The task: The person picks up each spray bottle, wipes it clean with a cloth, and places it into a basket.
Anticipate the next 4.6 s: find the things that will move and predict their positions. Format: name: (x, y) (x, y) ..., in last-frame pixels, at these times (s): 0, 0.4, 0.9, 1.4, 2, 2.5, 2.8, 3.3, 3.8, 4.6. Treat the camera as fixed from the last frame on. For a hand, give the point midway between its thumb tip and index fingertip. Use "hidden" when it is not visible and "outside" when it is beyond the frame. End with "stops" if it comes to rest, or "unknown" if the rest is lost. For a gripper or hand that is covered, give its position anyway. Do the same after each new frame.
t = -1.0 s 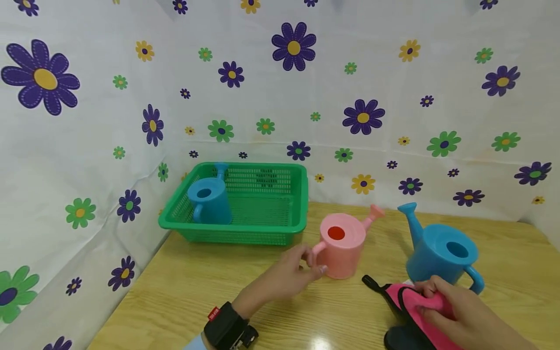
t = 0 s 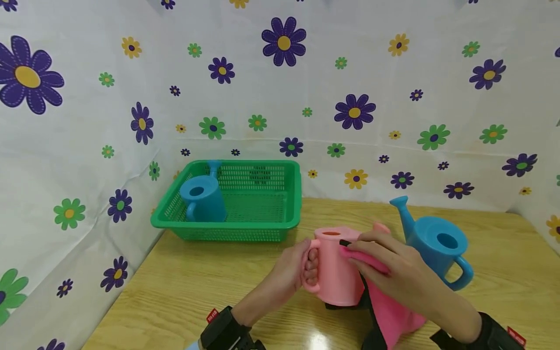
pink watering can: (338, 266) (338, 274) (339, 274) (340, 254) (334, 251) (332, 254) (335, 260) (336, 275) stops
pink cloth with black trim: (389, 303) (384, 306) (389, 312) (401, 309) (408, 301) (408, 300) (388, 318) (384, 312) stops
left hand: (301, 243) (305, 246) (306, 247) (300, 240) (288, 234) (286, 237) (289, 241) (294, 245) (295, 250) (289, 250)
right hand: (337, 254) (322, 250) (322, 260) (317, 282) (317, 303) (315, 300) (319, 284) (326, 268) (336, 256) (329, 263)

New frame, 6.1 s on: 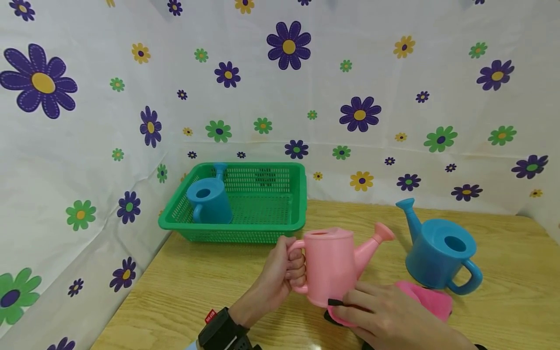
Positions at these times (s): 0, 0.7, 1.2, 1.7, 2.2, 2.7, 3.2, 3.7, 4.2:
pink watering can: (330, 266) (332, 271) (335, 282) (336, 285) (334, 281) (328, 268) (319, 255) (318, 256) (321, 261)
pink cloth with black trim: (420, 303) (398, 328) (393, 324) (392, 319) (391, 321) (391, 327) stops
left hand: (284, 244) (285, 247) (289, 253) (290, 255) (287, 253) (278, 246) (270, 240) stops
right hand: (324, 313) (334, 291) (339, 271) (346, 261) (342, 267) (338, 281) (339, 290) (339, 289) (341, 284)

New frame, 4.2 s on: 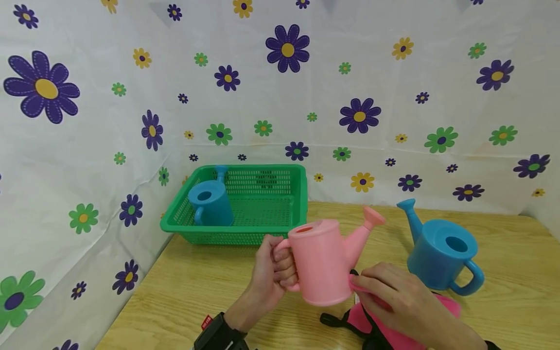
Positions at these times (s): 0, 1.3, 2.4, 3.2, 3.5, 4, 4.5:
pink watering can: (321, 262) (336, 287) (334, 280) stops
pink cloth with black trim: (389, 328) (392, 320) (394, 321) (400, 311) (402, 307) (407, 304) (406, 306)
left hand: (271, 245) (288, 260) stops
right hand: (341, 285) (350, 264) (350, 267) (366, 252) (371, 248) (381, 242) (378, 244)

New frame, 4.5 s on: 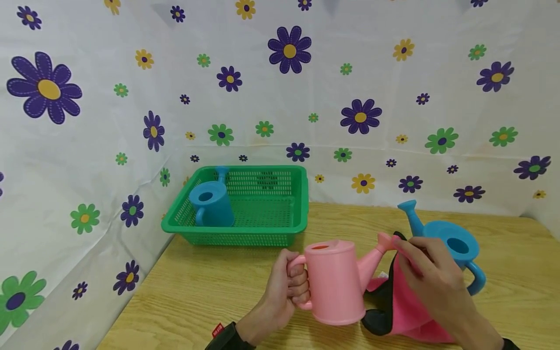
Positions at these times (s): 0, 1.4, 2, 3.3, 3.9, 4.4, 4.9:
pink watering can: (334, 282) (335, 275) (334, 274) (341, 285) (342, 283) (334, 257) (326, 251)
pink cloth with black trim: (409, 306) (404, 328) (403, 328) (408, 308) (409, 303) (397, 311) (390, 316)
right hand: (381, 245) (351, 277) (352, 283) (381, 250) (387, 245) (372, 255) (349, 262)

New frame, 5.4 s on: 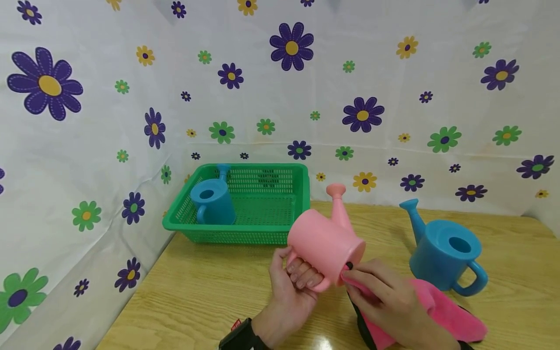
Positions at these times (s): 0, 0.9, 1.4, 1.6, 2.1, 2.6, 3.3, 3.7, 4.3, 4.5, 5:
pink cloth with black trim: (429, 309) (397, 322) (392, 316) (393, 314) (392, 315) (392, 320) (427, 311) (426, 311) (393, 316) (391, 314) (393, 319)
right hand: (333, 277) (340, 268) (348, 255) (354, 254) (355, 255) (344, 265) (326, 286) (333, 271) (346, 257) (348, 255) (345, 262)

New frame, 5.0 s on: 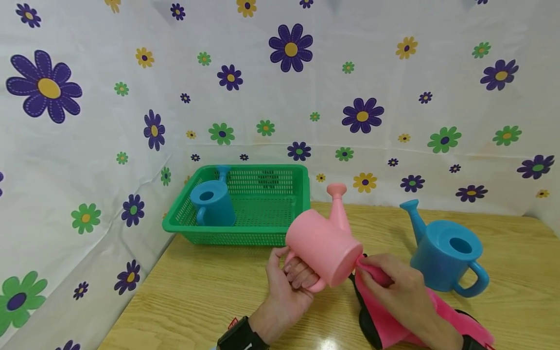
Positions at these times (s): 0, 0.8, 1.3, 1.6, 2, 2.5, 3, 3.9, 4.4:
pink watering can: (324, 247) (337, 251) (350, 268) (359, 281) (363, 293) (360, 291) (362, 296) (350, 286) (359, 298)
pink cloth with black trim: (394, 321) (407, 316) (443, 261) (435, 277) (413, 285) (409, 286) (408, 295) (407, 317) (415, 305)
left hand: (281, 253) (297, 247) (314, 278) (316, 285) (315, 294) (318, 298) (316, 296) (310, 295) (311, 300)
right hand: (346, 263) (364, 268) (409, 196) (355, 233) (333, 246) (333, 247) (333, 268) (334, 300) (338, 278)

